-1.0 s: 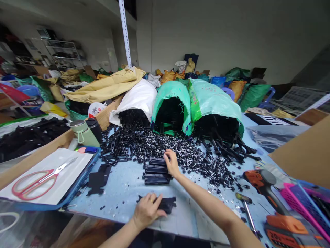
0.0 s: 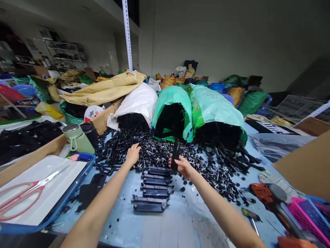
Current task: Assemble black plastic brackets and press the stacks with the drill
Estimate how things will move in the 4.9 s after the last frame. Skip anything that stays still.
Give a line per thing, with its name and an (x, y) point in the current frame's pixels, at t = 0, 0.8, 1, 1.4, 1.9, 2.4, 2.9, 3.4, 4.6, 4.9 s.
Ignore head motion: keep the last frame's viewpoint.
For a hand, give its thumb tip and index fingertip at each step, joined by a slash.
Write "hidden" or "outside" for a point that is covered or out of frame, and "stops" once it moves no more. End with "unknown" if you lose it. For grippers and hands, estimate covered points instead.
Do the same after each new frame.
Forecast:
black plastic bracket body: (176, 156) (183, 224) (181, 219) (184, 224) (180, 237) (176, 234) (173, 232) (170, 234) (176, 228) (181, 225)
small black plastic link: hidden (174, 219) (173, 219) (179, 224) (165, 237) hidden hidden hidden hidden (174, 247)
long black plastic strip: hidden hidden hidden hidden hidden (216, 164) (214, 243) outside (213, 247) (219, 247)
left hand: (138, 152)/(142, 149) (171, 225)/(172, 209) (173, 225)/(174, 209) (177, 225)/(179, 208) (167, 238)/(162, 217) (179, 229)/(180, 210) (189, 214)/(185, 201) outside/(189, 225) (198, 233)/(195, 212) (190, 192)/(191, 191)
right hand: (174, 163)/(171, 156) (182, 219)/(175, 204) (183, 225)/(176, 206) (185, 237)/(182, 211) (206, 168)/(206, 162) (217, 173)/(214, 168) outside/(205, 235) outside (209, 246)/(207, 235) (210, 201)/(207, 198)

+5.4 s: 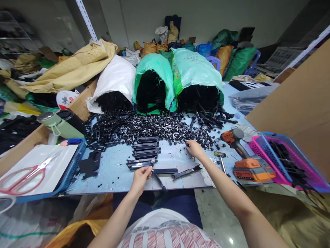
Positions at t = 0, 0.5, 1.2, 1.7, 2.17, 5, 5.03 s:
orange and black cordless drill: (244, 155) (244, 155) (244, 155) (244, 155) (244, 155) (142, 138) (141, 138)
black plastic bracket body: (165, 171) (166, 171) (167, 171) (169, 173) (171, 199) (137, 177) (137, 177)
stack of black plastic brackets: (146, 148) (146, 148) (146, 148) (146, 148) (146, 148) (142, 159) (142, 159)
long black plastic strip: (186, 172) (186, 172) (186, 172) (177, 173) hidden hidden hidden
left hand: (152, 167)/(152, 168) (154, 174)/(157, 168) (160, 178)/(164, 170) (175, 181)/(174, 168) (158, 186)/(162, 194) (162, 154)/(152, 141) (162, 154)/(153, 141)
right hand: (188, 146)/(186, 145) (178, 167)/(179, 166) (179, 176)/(175, 170) (181, 178)/(177, 170) (182, 186)/(183, 193) unknown

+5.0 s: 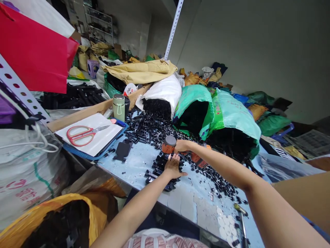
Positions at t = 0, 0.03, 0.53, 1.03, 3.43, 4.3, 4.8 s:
orange and black cordless drill: (187, 151) (186, 150) (184, 160) (177, 167) (209, 173) (204, 192) (249, 214)
stack of black plastic brackets: (164, 167) (164, 168) (163, 171) (161, 175) (166, 166) (166, 165) (170, 164)
left hand: (188, 173)/(179, 156) (188, 174)/(179, 156) (184, 184)/(175, 166) (184, 184)/(177, 167) (176, 168)/(175, 157) (171, 192)/(173, 173) (172, 189)/(175, 176)

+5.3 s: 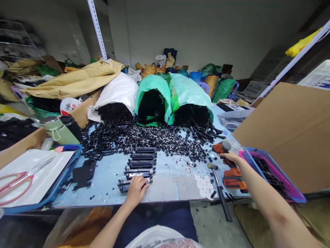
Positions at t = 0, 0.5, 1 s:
orange and black cordless drill: (214, 172) (227, 168) (227, 168)
black plastic bracket body: (133, 185) (136, 186) (134, 199)
stack of black plastic brackets: (142, 163) (141, 164) (139, 176)
left hand: (148, 184)/(149, 182) (147, 188)/(148, 181) (126, 204)/(129, 206)

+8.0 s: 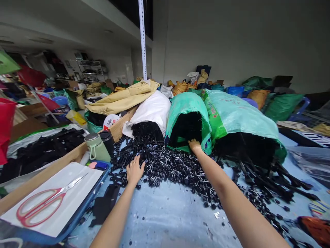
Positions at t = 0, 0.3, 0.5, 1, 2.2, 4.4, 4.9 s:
black plastic bracket body: hidden (195, 154) (186, 211) outside outside hidden hidden
small black plastic link: hidden hidden hidden (165, 236) (194, 244) hidden hidden
left hand: (143, 163)/(139, 156) (140, 161)/(137, 158) (140, 159)/(140, 161) (164, 243)/(161, 227) outside/(195, 230) unknown
right hand: (191, 143)/(188, 142) (194, 156)/(191, 151) (201, 213)/(200, 204) outside/(201, 247) outside/(196, 231) (231, 160)/(232, 157) (232, 161)/(233, 159)

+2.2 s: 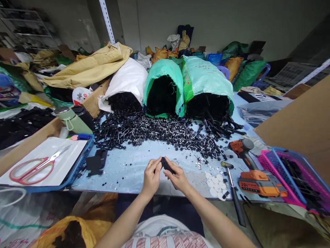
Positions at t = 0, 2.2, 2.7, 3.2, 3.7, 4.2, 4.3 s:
black plastic bracket body: (168, 166) hidden hidden (164, 174) (164, 172) (162, 176) (161, 177)
small black plastic link: (160, 164) hidden hidden hidden (160, 188) hidden hidden
long black plastic strip: hidden (187, 151) (187, 151) (187, 162) (181, 162) (175, 181) (174, 182)
right hand: (164, 173)/(163, 159) (197, 120)/(198, 118) (197, 121)/(199, 119) (196, 166)/(189, 165) (184, 166)/(185, 164) (180, 185)/(182, 182) (180, 185)/(182, 182)

